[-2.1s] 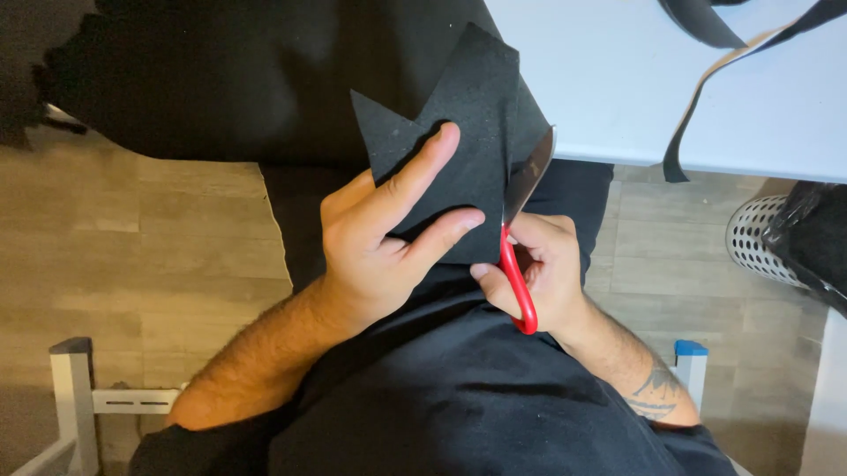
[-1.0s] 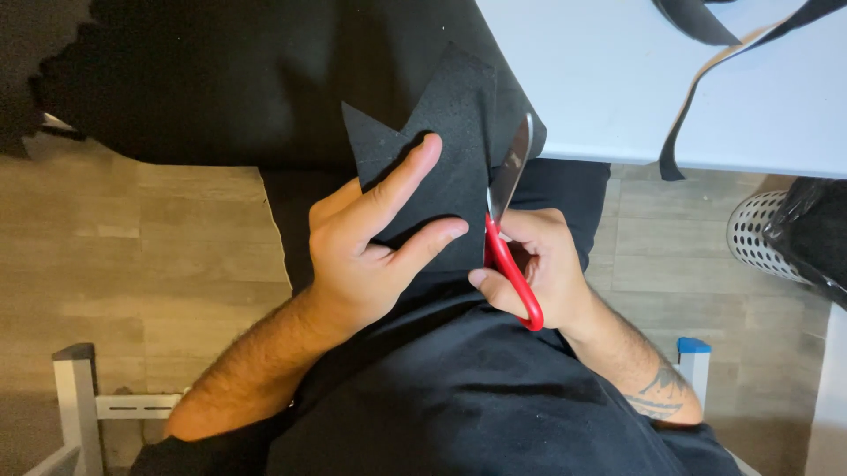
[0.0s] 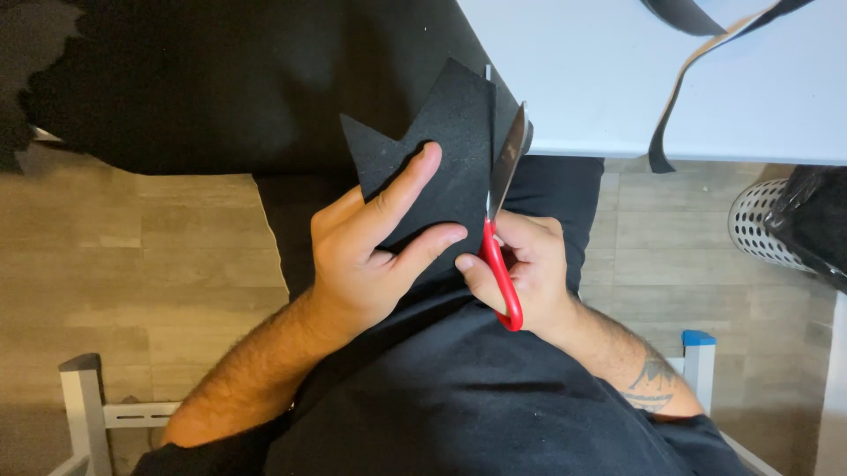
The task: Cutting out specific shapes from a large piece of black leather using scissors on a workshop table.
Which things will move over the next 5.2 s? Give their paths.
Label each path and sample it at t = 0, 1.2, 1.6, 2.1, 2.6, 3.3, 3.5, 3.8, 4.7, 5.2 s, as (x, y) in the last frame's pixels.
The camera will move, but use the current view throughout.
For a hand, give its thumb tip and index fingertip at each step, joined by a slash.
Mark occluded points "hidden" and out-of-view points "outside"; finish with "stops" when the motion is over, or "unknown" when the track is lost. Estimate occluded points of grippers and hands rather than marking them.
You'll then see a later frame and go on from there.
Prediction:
red-handled scissors: (491, 222) (492, 224) (498, 259) (500, 253) (502, 264) (506, 267) (503, 272) stops
black leather strip piece: (434, 185) (431, 193) (413, 238) (414, 252) (415, 258) (412, 261) (409, 266) (407, 266) (409, 270) (407, 277)
left hand: (461, 220)/(424, 158) (411, 175)/(413, 177) (422, 188)/(349, 214) (428, 201)/(370, 226) (430, 210)/(372, 228) (432, 214)/(355, 224) (429, 211)/(350, 227) (422, 206)/(345, 228) (428, 213)/(362, 238) (431, 216)/(366, 237)
right hand: (459, 255)/(493, 265) (468, 261)/(468, 251) (484, 307)/(473, 275) (497, 298)/(486, 270) (499, 311)/(487, 283) (509, 298)/(501, 289) (509, 301)/(500, 294) (498, 306)/(492, 295) (492, 308)/(482, 285) (497, 302)/(490, 291)

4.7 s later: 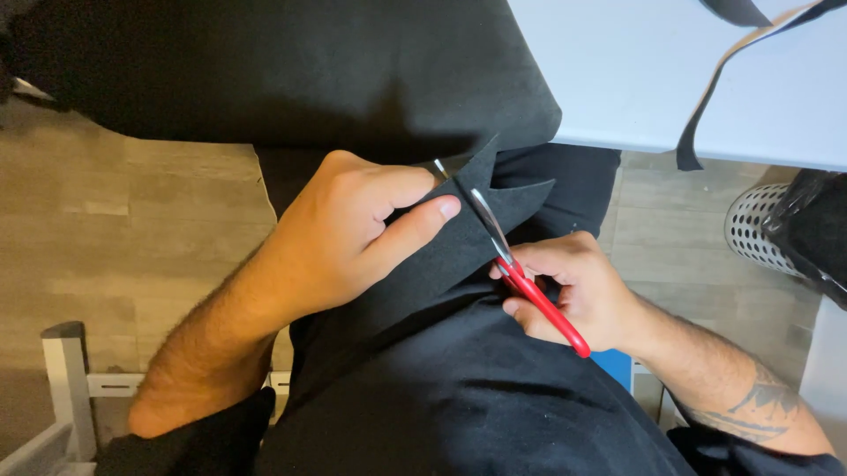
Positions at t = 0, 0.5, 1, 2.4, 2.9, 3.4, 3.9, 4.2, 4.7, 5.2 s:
red-handled scissors: (508, 262) (512, 267) (515, 276) (501, 259) (500, 249) (503, 251) (519, 157) (602, 32) outside (667, 44)
black leather strip piece: (426, 262) (424, 269) (421, 277) (422, 290) (421, 290) (424, 286) (425, 215) (420, 94) (437, 167) (345, 56)
left hand: (451, 202)/(378, 225) (453, 205)/(382, 224) (451, 203)/(374, 224) (454, 207)/(388, 233) (462, 211)/(405, 239) (463, 209)/(399, 236) (492, 115)/(409, 152) outside (528, 111)/(483, 114) outside
right hand: (504, 303)/(494, 279) (509, 297)/(502, 285) (509, 317)/(492, 285) (494, 301)/(517, 295) (490, 283)/(518, 282) (491, 277)/(519, 282) (498, 209)/(537, 213) (545, 98)/(549, 88) (554, 103)/outside (565, 114)/(596, 55)

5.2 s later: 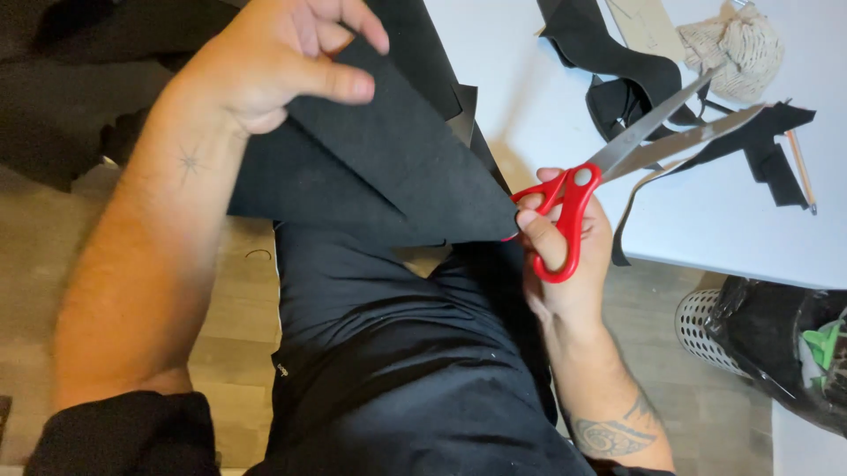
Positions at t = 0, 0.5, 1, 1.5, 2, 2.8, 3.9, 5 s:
red-handled scissors: (585, 177) (563, 207) (534, 229) (599, 216) (572, 242) (488, 280) (471, 287) (470, 286)
black leather strip piece: (371, 165) (419, 211) (468, 228) (501, 230) (463, 263) (416, 267) (407, 262) (397, 257)
left hand: (367, 97)/(377, 58) (371, 209)/(309, 132) (430, 225)/(435, 149) (482, 298)/(501, 242) (448, 286)/(467, 231) (395, 300)/(407, 200) (388, 294)/(405, 219) (397, 285)/(409, 217)
right hand: (522, 215)/(542, 179) (500, 238)/(522, 199) (481, 266)/(504, 245) (539, 236)/(568, 198) (516, 261)/(541, 218) (453, 308)/(458, 276) (441, 313)/(447, 301) (442, 312)/(447, 298)

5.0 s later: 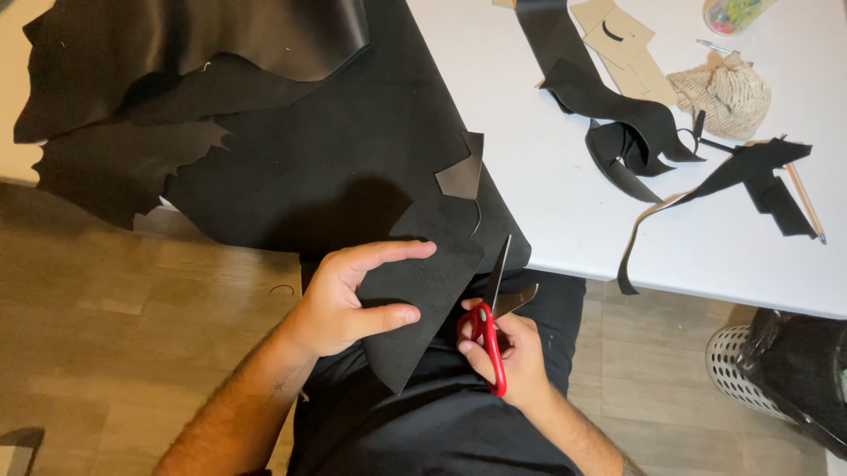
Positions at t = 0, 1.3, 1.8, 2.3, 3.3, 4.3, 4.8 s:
red-handled scissors: (486, 315) (489, 332) (492, 344) (486, 338) (488, 340) (491, 346) (490, 350)
black leather strip piece: (417, 284) (437, 240) (442, 263) (451, 281) stops
left hand: (417, 311)/(427, 248) (429, 276)/(445, 198) (421, 303)/(477, 221) (432, 314)/(483, 243) (431, 318)/(485, 244) (426, 329)/(485, 246) (420, 332)/(484, 246)
right hand: (459, 340)/(464, 327) (467, 359)/(471, 351) (486, 388)/(479, 364) (481, 380)/(476, 364) (483, 386)/(474, 365) (486, 381)/(481, 370) (487, 378)/(484, 373)

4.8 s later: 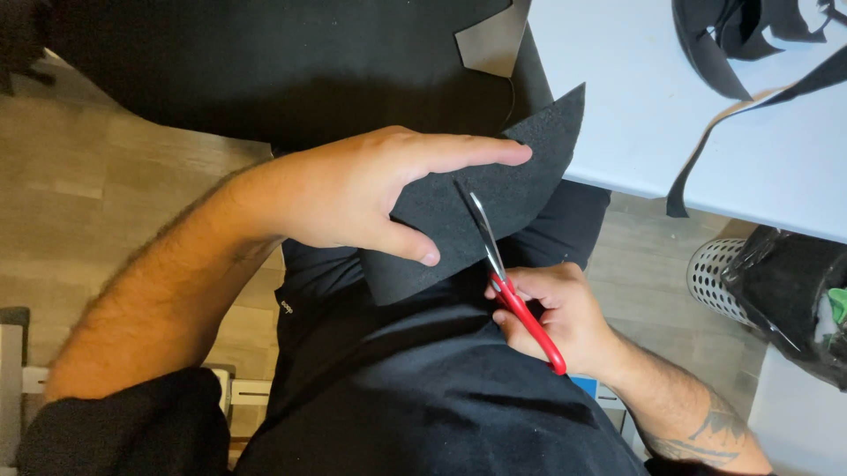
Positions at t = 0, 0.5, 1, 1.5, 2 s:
red-handled scissors: (502, 279) (505, 254) (526, 211) (511, 226) (504, 226)
black leather strip piece: (470, 205) (466, 173) (535, 96) (496, 118) (487, 117)
left hand: (423, 263)/(523, 154) (474, 174)/(481, 90) (437, 169)/(452, 105) (500, 181)/(494, 120) (502, 144)/(490, 123)
right hand: (495, 311)/(492, 305) (490, 285)/(485, 279) (498, 240)/(493, 232) (480, 251)/(486, 238) (472, 255)/(477, 243)

